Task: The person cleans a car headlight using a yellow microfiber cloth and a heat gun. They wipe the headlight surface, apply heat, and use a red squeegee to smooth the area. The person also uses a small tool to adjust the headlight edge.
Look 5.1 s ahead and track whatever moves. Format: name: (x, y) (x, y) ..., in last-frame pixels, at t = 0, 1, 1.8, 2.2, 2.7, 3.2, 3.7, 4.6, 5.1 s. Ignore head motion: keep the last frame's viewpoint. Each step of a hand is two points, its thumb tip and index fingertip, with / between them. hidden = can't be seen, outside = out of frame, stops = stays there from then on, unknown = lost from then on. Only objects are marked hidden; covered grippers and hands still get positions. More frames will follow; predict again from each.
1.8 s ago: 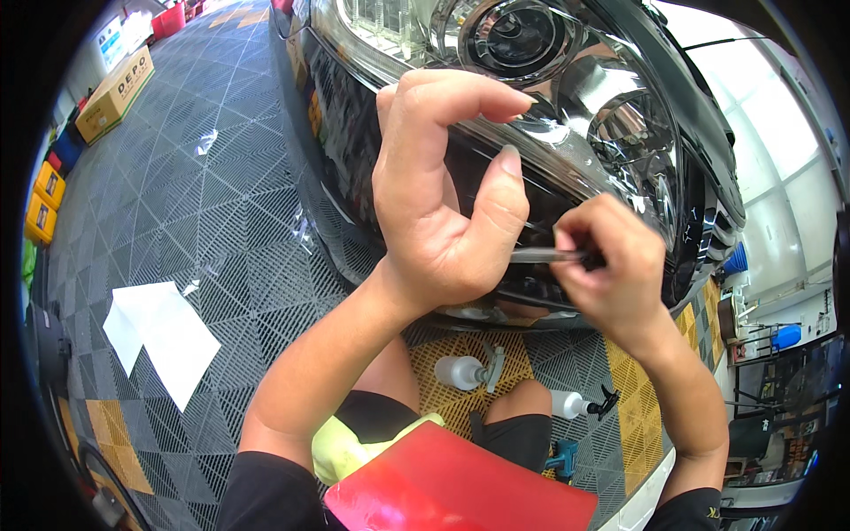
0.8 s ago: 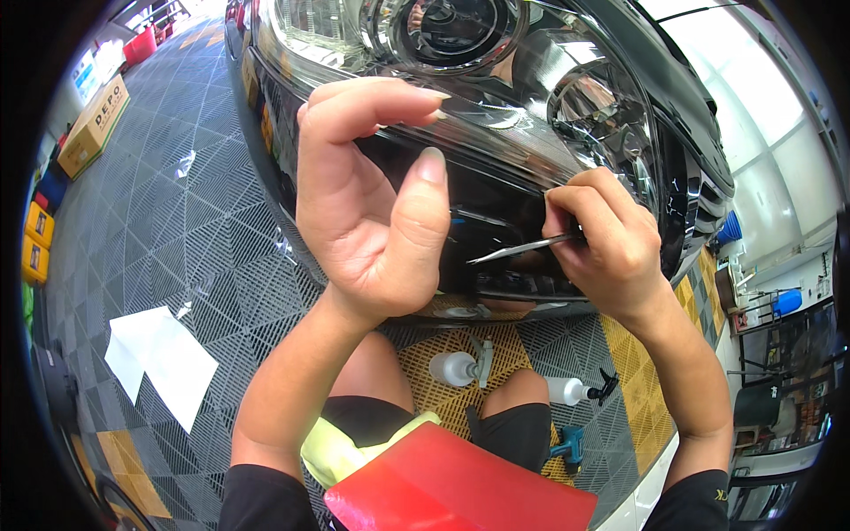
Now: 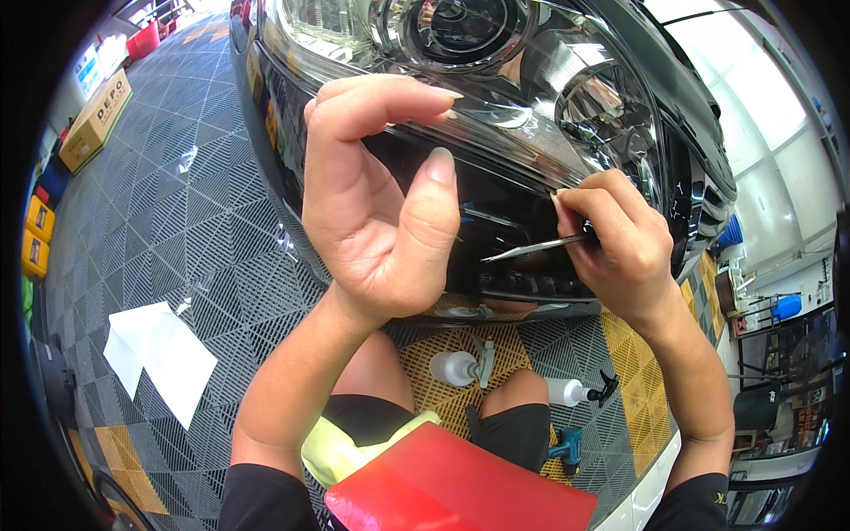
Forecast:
slim metal craft knife: (545, 246) (551, 244) (548, 239) (551, 233) (562, 260) (499, 344) (446, 405) (363, 394) (364, 426)
teal Makita heat gun: (567, 449) (567, 449) (567, 449) (567, 449) (567, 449) (567, 449) (567, 449) (570, 444) (595, 455)
left hand: (435, 165)/(422, 89) (434, 173)/(427, 100) (442, 177)/(439, 112) (443, 182)/(439, 116) (444, 181)/(444, 117) (512, 181)/(509, 166) (466, 411)/(478, 398) (360, 411)/(362, 398) (379, 450)/(353, 420)
right hand: (571, 217)/(572, 206) (567, 214)/(571, 200) (565, 214)/(570, 201) (564, 214)/(570, 202) (570, 227)/(576, 215) (553, 321)/(563, 314) (456, 434)/(450, 406) (544, 438)/(546, 448) (588, 451)/(579, 452)

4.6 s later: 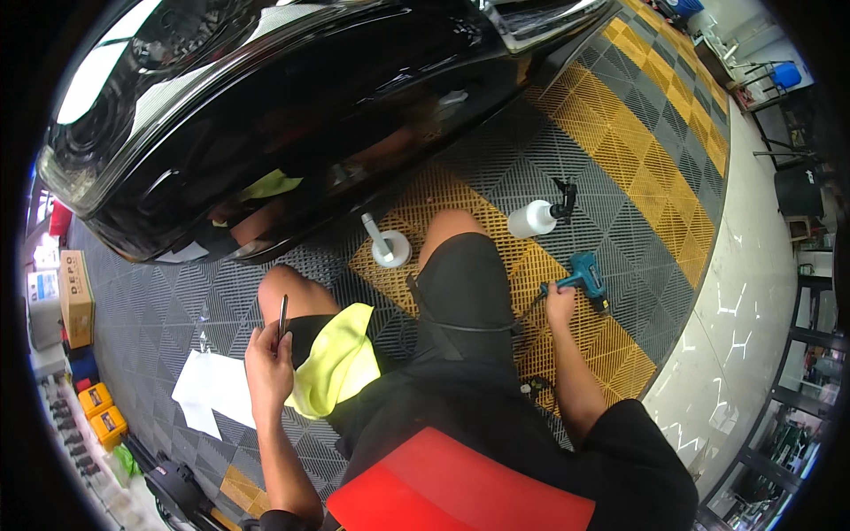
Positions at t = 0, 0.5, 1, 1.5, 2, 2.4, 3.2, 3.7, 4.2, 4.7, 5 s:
slim metal craft knife: (282, 323) (303, 349) (297, 363) (291, 378) (204, 374) (132, 362) (123, 187) (190, 122) (134, 225) (153, 168) (182, 142)
teal Makita heat gun: (584, 277) (623, 282) (622, 166) (334, 250) (241, 240) (244, 244) (237, 269) (590, 218) (310, 246) (396, 197) (617, 223)
yellow microfiber cloth: (335, 361) (335, 361) (330, 345) (329, 350) (260, 365) (191, 311) (146, 177) (165, 154) (168, 208) (166, 177) (179, 172)
left hand: (284, 337)/(284, 326) (321, 365)/(296, 347) (313, 368)/(294, 360) (295, 385)/(287, 384) (193, 405)/(196, 379) (132, 345)/(130, 312) (136, 163)/(117, 126) (212, 105)/(179, 53) (148, 183)/(111, 183) (168, 136)/(142, 101) (199, 116)/(186, 69)
right hand: (550, 280)/(561, 290) (612, 280)/(604, 283) (637, 278)/(567, 208) (399, 365)/(347, 264) (327, 363)/(299, 264) (334, 363)/(298, 268) (335, 366)/(296, 289) (589, 336)/(508, 243) (388, 357)/(329, 266) (456, 327)/(381, 238) (607, 337)/(536, 243)

